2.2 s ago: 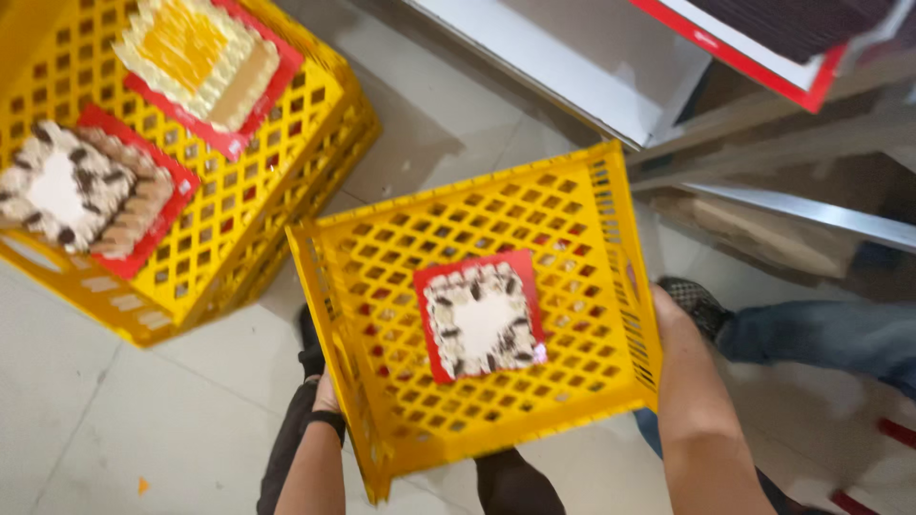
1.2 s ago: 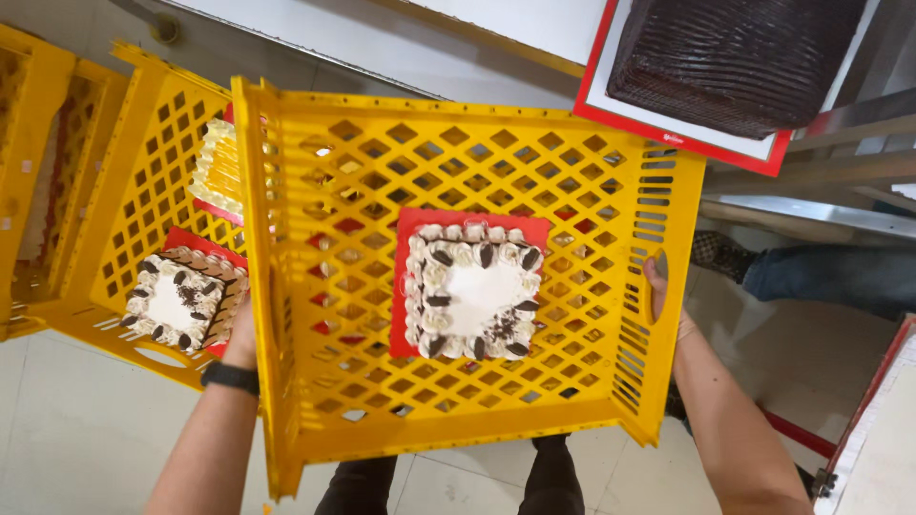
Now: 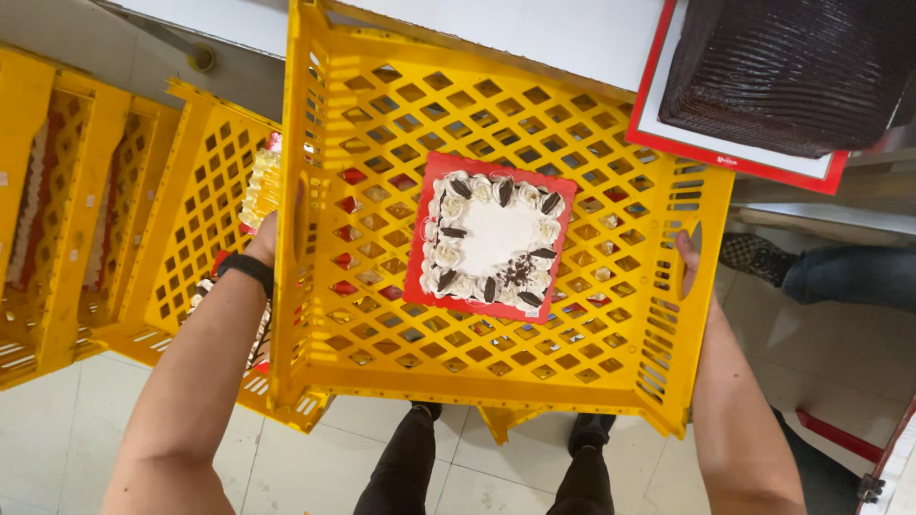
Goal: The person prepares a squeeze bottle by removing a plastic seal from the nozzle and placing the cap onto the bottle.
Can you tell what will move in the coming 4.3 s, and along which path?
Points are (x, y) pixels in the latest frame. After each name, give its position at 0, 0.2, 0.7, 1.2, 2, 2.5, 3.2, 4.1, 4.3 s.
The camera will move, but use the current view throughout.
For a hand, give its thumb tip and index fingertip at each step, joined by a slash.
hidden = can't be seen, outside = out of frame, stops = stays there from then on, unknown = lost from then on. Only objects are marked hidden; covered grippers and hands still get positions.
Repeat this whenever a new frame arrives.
yellow crate stack with one cookie-topped cake: (494, 229) (490, 231) (440, 230) (406, 238) (396, 182) (447, 196) (374, 229) (332, 266) (367, 260)
left hand: (300, 186)/(339, 207) (306, 191)/(341, 213) (266, 226)/(309, 235) (220, 282)/(264, 279) (225, 247)/(276, 245) (310, 236)/(335, 235) (200, 323)/(222, 310) (360, 389)/(355, 343) (405, 385)/(391, 383)
right hand: (682, 230)/(650, 219) (683, 236)/(659, 222) (630, 202)/(604, 196) (577, 164)/(555, 163) (568, 99)/(547, 102) (624, 101)/(602, 107) (508, 62)/(490, 77) (480, 281)/(470, 266) (453, 281)/(434, 286)

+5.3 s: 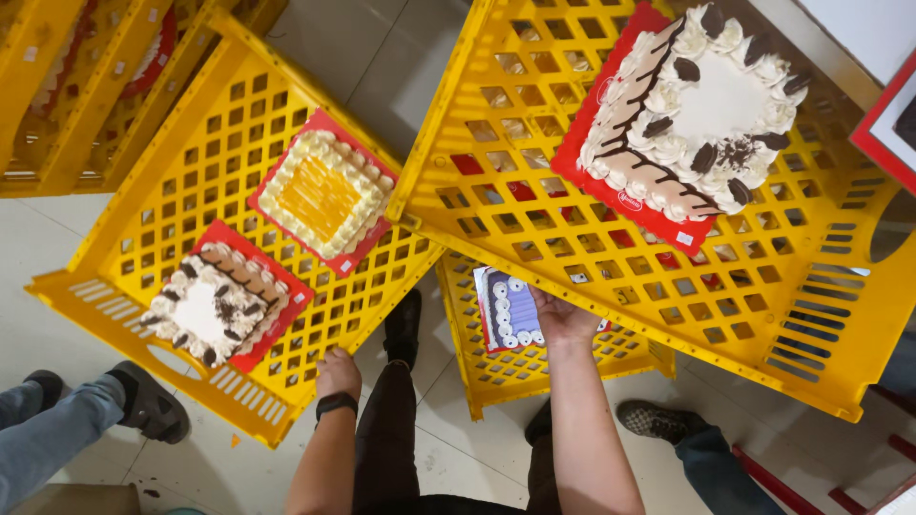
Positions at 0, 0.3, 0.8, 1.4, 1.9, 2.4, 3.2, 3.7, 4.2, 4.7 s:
yellow crate stack with one cookie-topped cake: (651, 193) (799, 196) (657, 115) (742, 436) stops
yellow crate stack with two cakes: (243, 236) (290, 290) (240, 392) (15, 449) stops
yellow crate with purple cake: (544, 329) (544, 329) (544, 329) (544, 329) (430, 338) (436, 473) (383, 458) (432, 471) outside outside
left hand: (349, 349)/(337, 347) (367, 390)/(353, 389) (366, 470)/(361, 459) (350, 400)/(321, 391) (344, 403)/(344, 407) outside outside outside outside outside
right hand: (605, 270)/(574, 251) (648, 262)/(614, 244) (589, 134)/(575, 121) (534, 282)/(560, 255) (544, 274)/(549, 272) (574, 299)/(576, 288) (480, 264)/(476, 250) (523, 267)/(524, 236) outside outside

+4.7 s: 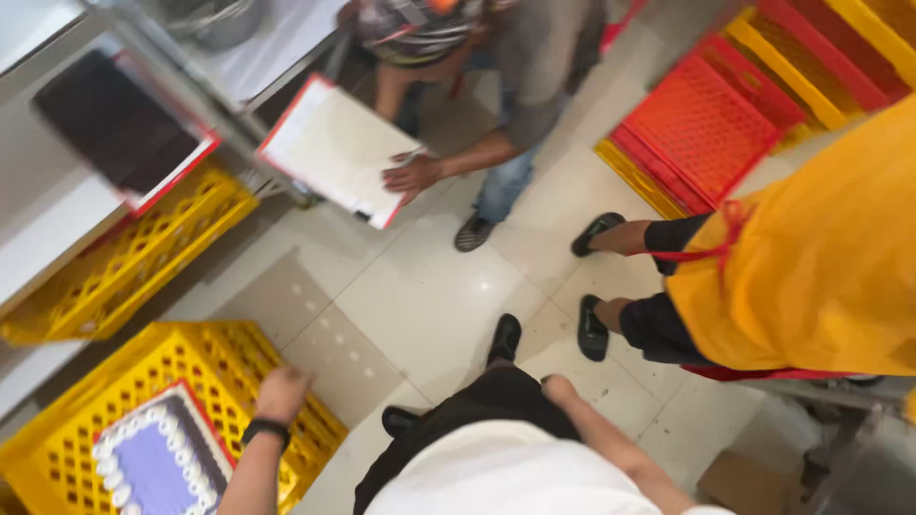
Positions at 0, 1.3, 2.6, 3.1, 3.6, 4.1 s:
empty red and yellow crate pair: (694, 136) (694, 136) (656, 264) (651, 230) (654, 229) (643, 204)
left hand: (322, 366)/(314, 368) (645, 304)/(642, 301) (675, 280)/(706, 267) (712, 234)/(737, 233) (723, 251)/(744, 255) (719, 240)/(760, 234)
right hand: (521, 375)/(524, 371) (645, 328)/(642, 329) (714, 295)/(691, 305) (759, 266)/(720, 284) (753, 269)/(720, 277) (716, 270)/(710, 268)

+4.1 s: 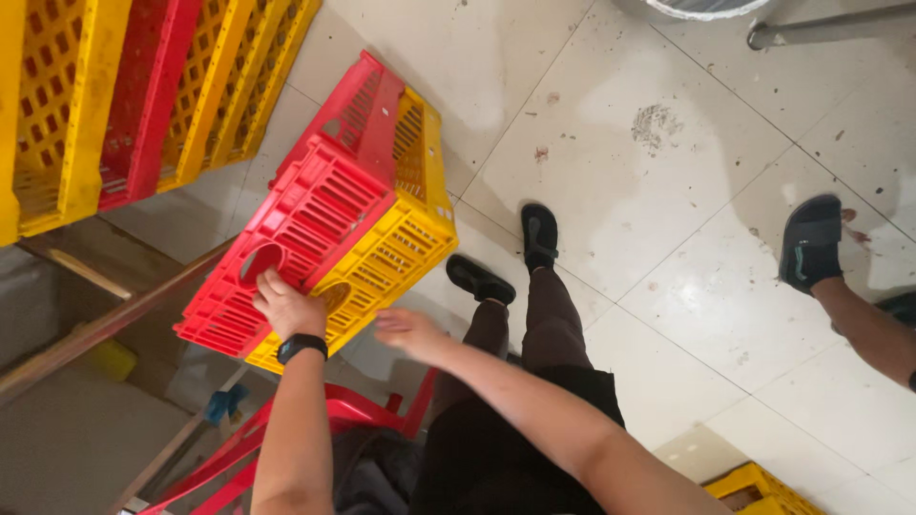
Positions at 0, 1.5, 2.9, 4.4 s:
empty red and yellow crate pair: (336, 229) (340, 252) (393, 135) (244, 140)
left hand: (323, 286)/(265, 261) (320, 339)/(270, 322) (441, 155)/(416, 124) (269, 123)/(266, 109)
right hand: (375, 329)/(374, 306) (541, 323)/(541, 312) (433, 155)/(442, 124) (274, 67)/(274, 63)

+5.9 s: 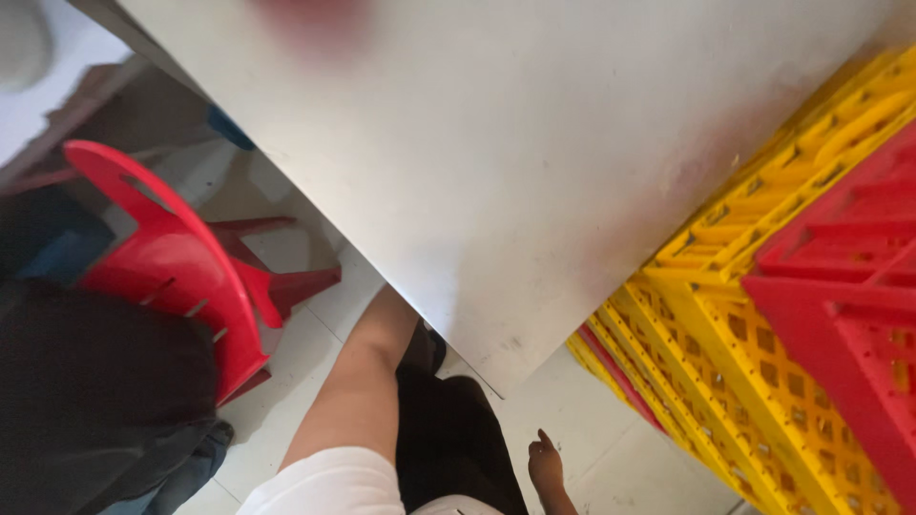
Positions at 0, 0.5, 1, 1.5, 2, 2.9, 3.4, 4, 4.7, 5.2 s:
left hand: (449, 236)/(445, 210) (365, 483)/(366, 483) outside outside outside outside outside outside outside outside
right hand: (529, 423)/(536, 406) (398, 472)/(393, 471) (267, 456)/(266, 448) outside outside (388, 488)/(390, 480) outside outside (132, 434)/(126, 411) (102, 401)/(107, 379)

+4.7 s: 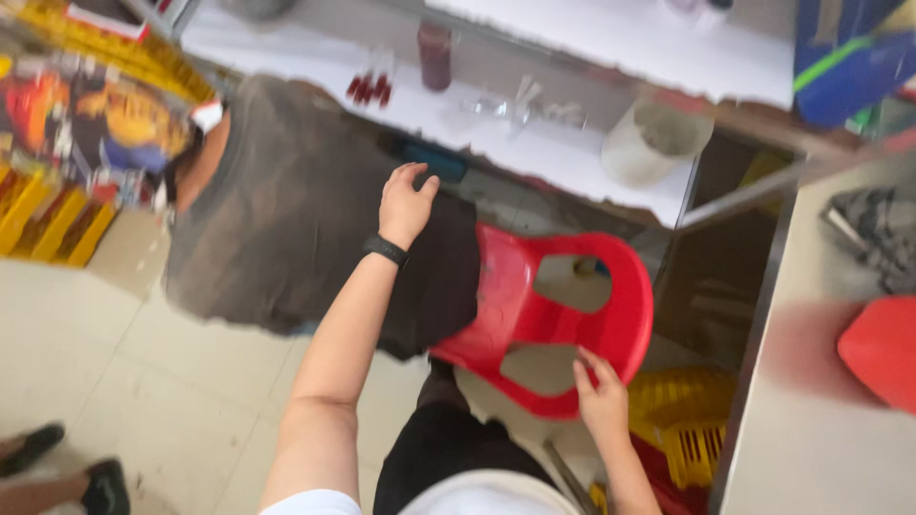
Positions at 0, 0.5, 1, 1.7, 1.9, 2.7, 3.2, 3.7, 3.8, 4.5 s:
squeeze bottle of red syrup: (435, 54) (492, 76) (555, 100) (644, 358) (681, 434) outside outside stops
small clear plastic sleeve: (530, 107) hidden hidden hidden hidden outside outside outside outside outside
left hand: (434, 183)/(423, 170) (475, 67)/(465, 54) (551, 149)/(542, 116) (529, 95)/(525, 91) (552, 93)/(554, 90) outside outside outside outside outside
right hand: (576, 366)/(580, 350) (568, 319)/(575, 311) (520, 241)/(566, 217) (583, 367)/(622, 370) (605, 418)/(653, 428) outside outside outside outside outside

